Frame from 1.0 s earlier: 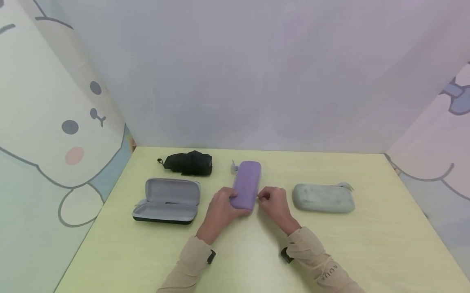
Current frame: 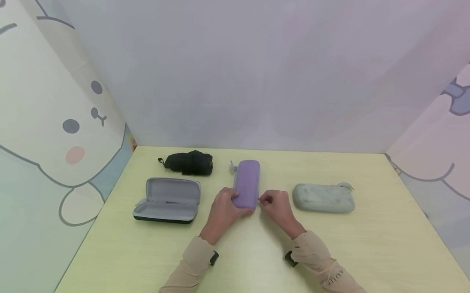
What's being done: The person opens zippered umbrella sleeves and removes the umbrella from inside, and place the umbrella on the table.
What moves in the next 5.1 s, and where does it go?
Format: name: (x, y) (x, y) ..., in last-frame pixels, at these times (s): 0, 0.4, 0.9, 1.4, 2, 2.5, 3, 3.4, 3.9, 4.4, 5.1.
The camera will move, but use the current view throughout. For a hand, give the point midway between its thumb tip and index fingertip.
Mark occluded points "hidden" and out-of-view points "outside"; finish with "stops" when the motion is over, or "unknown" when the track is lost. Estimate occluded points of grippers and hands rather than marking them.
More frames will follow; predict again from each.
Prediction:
left hand: (245, 205) (245, 205) (244, 204) (245, 205) (245, 205) (245, 203) (239, 200) (245, 193) (246, 190) (246, 187) (238, 183)
right hand: (263, 203) (263, 205) (262, 210) (260, 215) (255, 219) (249, 222) (249, 222) (250, 221) (255, 221) (258, 222) (264, 221)

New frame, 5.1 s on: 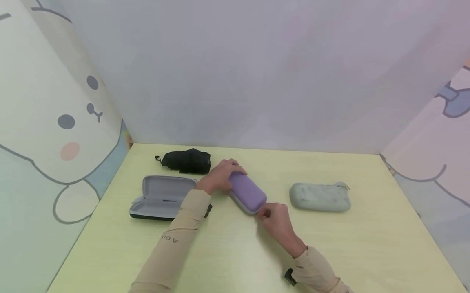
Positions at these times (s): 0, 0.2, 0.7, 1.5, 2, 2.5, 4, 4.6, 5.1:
right hand: (262, 219) (262, 219) (268, 216) (273, 213) (275, 212) (274, 211) (260, 208) (256, 207) (248, 206)

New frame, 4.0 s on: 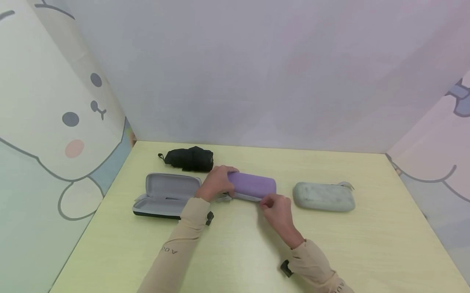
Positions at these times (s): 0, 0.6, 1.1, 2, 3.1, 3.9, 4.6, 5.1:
purple zippered umbrella case: (249, 186) (249, 186) (250, 186) (249, 186) (254, 190) (250, 204) stops
left hand: (236, 184) (236, 185) (235, 185) (236, 184) (237, 189) (237, 217) (231, 232) (230, 233)
right hand: (263, 207) (258, 206) (250, 205) (242, 203) (253, 205) (270, 182) (260, 190) (262, 192)

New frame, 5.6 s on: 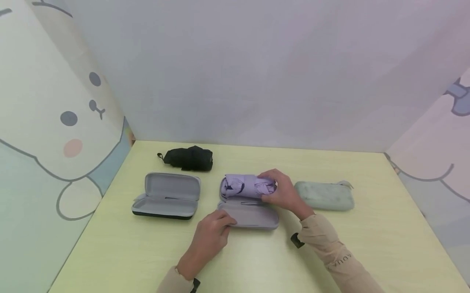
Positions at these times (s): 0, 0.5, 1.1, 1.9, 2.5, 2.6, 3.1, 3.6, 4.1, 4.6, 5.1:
lavender patterned folded umbrella: (248, 186) (248, 184) (253, 170) (249, 159) stops
left hand: (231, 229) (232, 228) (231, 228) (230, 229) (231, 228) (231, 228) (231, 228) (230, 227) (231, 224) (250, 205) (266, 197)
right hand: (261, 189) (263, 187) (269, 171) (263, 160) (260, 158) (261, 158) (261, 161) (261, 160) (265, 160) (276, 155) (291, 158)

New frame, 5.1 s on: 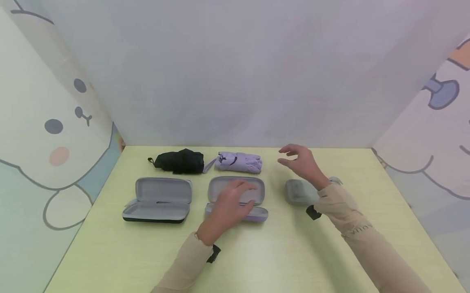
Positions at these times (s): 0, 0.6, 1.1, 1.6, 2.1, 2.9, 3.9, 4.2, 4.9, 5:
left hand: (256, 196) (275, 193) (290, 189) (300, 190) (303, 194) stops
right hand: (281, 156) (302, 162) (322, 166) (339, 178) (338, 179) (336, 179) (336, 181) (338, 181) (343, 184) (344, 184)

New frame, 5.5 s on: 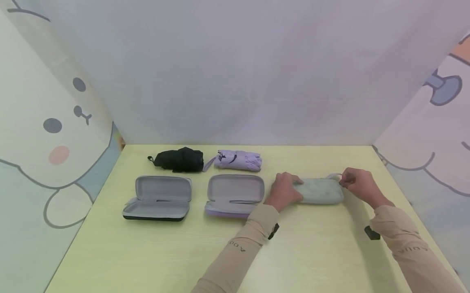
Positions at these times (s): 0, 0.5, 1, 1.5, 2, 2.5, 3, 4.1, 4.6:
right hand: (346, 186) (348, 188) (350, 189) (350, 192) (351, 196) (351, 197) (351, 198) (352, 201) (352, 203)

